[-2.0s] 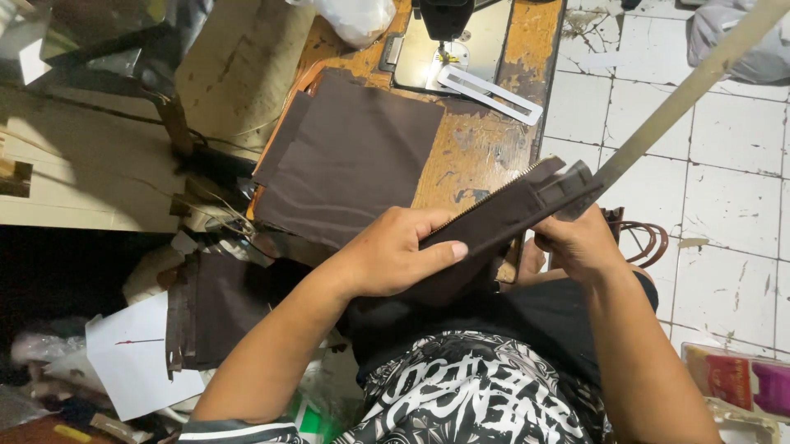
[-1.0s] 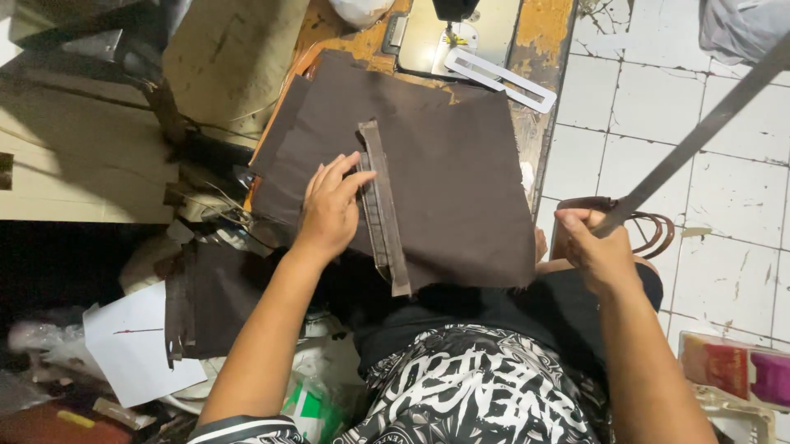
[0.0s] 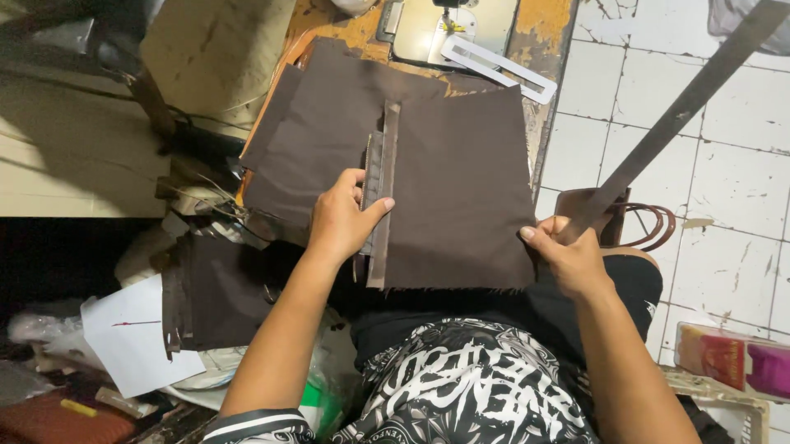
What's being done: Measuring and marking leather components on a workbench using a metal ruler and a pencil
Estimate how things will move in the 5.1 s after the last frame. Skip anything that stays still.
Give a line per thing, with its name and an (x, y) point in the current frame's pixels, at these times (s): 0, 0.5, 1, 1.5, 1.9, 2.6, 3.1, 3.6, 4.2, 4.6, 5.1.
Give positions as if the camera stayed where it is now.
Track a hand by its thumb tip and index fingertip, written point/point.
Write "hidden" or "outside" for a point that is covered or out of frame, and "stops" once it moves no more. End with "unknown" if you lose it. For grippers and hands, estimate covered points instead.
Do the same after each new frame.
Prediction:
brown fabric panel with zipper: (451, 191) (464, 203) stops
metal ruler: (667, 126) (685, 180) (589, 161) (547, 121) (548, 104) (510, 199) (510, 199) (511, 200) (512, 198) (509, 198) (495, 183)
thin yellow pencil: hidden hidden hidden hidden hidden (592, 193) (589, 193) (589, 193) (589, 191) (588, 189) (572, 172)
left hand: (386, 204)/(366, 181) (395, 199)/(367, 141) (393, 200)/(388, 161) stops
right hand: (525, 230)/(537, 241) (545, 262)/(557, 271) (612, 228)/(622, 231) (537, 191)/(552, 191) (539, 194)/(563, 195) (562, 204)/(597, 221) (560, 204)/(592, 216) (562, 204)/(614, 225) (559, 202)/(594, 213) (558, 201)/(601, 220) (595, 145)/(546, 164)

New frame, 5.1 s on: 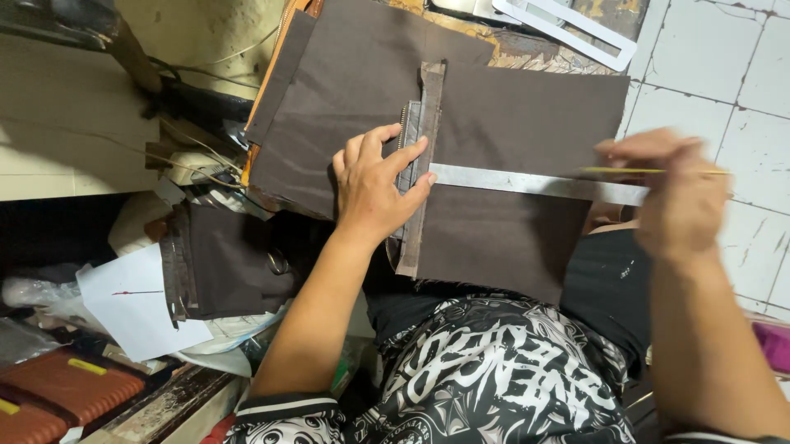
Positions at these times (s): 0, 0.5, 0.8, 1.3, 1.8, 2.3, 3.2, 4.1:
brown fabric panel with zipper: (506, 191) (504, 183) (501, 181) (501, 179) (502, 180) (504, 180) (504, 190) (551, 292)
metal ruler: (558, 186) (558, 186) (558, 186) (558, 186) (558, 186) (558, 186) (545, 171) outside
thin yellow pencil: (654, 170) (509, 166) (511, 166) (506, 168) (503, 167) (504, 165) hidden (704, 206)
left hand: (429, 178)/(425, 145) (427, 179)/(424, 145) (427, 179)/(422, 144) (426, 178)/(423, 144) (426, 178)/(424, 144) (426, 179)/(424, 144) (442, 186)/(407, 127) (526, 257)/(543, 225)
right hand: (696, 143)/(617, 156) (479, 170)/(481, 164) (481, 171)/(482, 164) (477, 169)/(476, 165) (477, 169)/(476, 165) (478, 168)/(477, 164) (607, 194)/(633, 200) (731, 200)/(742, 215)

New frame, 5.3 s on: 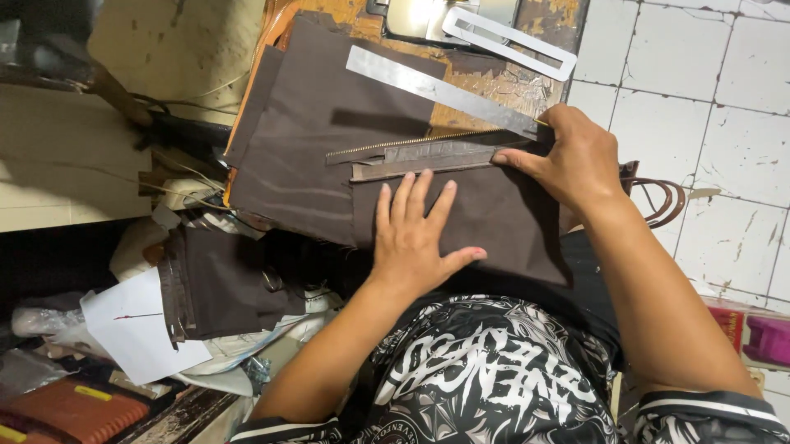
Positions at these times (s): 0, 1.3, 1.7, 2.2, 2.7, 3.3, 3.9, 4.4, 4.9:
metal ruler: (457, 99) (482, 204) (482, 204) (484, 206) (483, 205) (488, 205) (481, 205) (485, 206) (488, 206)
thin yellow pencil: (542, 123) (560, 184) (558, 185) (558, 184) (556, 185) (511, 177) (467, 169) (504, 146) (529, 155)
left hand: (485, 255)/(453, 185) (478, 286)/(447, 229) (487, 289)/(447, 221) (487, 288)/(447, 223) (489, 287)/(450, 218) (493, 282)/(452, 217) (489, 286)/(453, 215) (492, 299)/(463, 213) (495, 300)/(463, 215)
right hand: (504, 157)/(542, 123) (530, 198)/(559, 187) (529, 200)/(561, 188) (531, 201)/(563, 189) (529, 199)/(560, 187) (569, 150)/(582, 145) (458, 169)/(456, 152) (491, 147)/(489, 126) (579, 184)/(586, 180)

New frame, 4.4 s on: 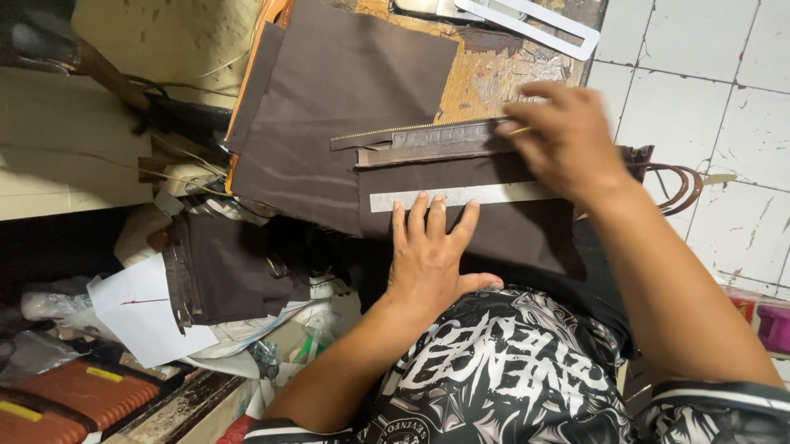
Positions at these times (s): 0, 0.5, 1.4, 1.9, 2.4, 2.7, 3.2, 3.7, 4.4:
brown fabric panel with zipper: (481, 210) (481, 208) (479, 209) (474, 213) (468, 204) (476, 208) (480, 210) (472, 208) (422, 232)
metal ruler: (496, 194) (499, 193) (498, 192) (515, 192) (487, 193) (495, 193) (501, 193) (526, 197) (568, 125)
thin yellow pencil: (518, 131) (545, 141) (605, 163) (428, 183) (490, 180) (526, 179) hidden hidden hidden
left hand: (501, 289)/(473, 201) (504, 291)/(473, 204) (501, 293)/(473, 201) (488, 290)/(469, 210) (491, 291)/(474, 204) (490, 289)/(480, 200) (501, 287)/(478, 196) (456, 159)/(449, 120) (353, 237)/(356, 211)
right hand: (504, 132)/(503, 109) (595, 171)/(603, 166) (639, 141)/(592, 142) (407, 186)/(409, 186) (464, 187)/(469, 186) (502, 178)/(508, 179) (574, 171)/(563, 158) (589, 212)/(606, 197) (614, 186)/(645, 169)

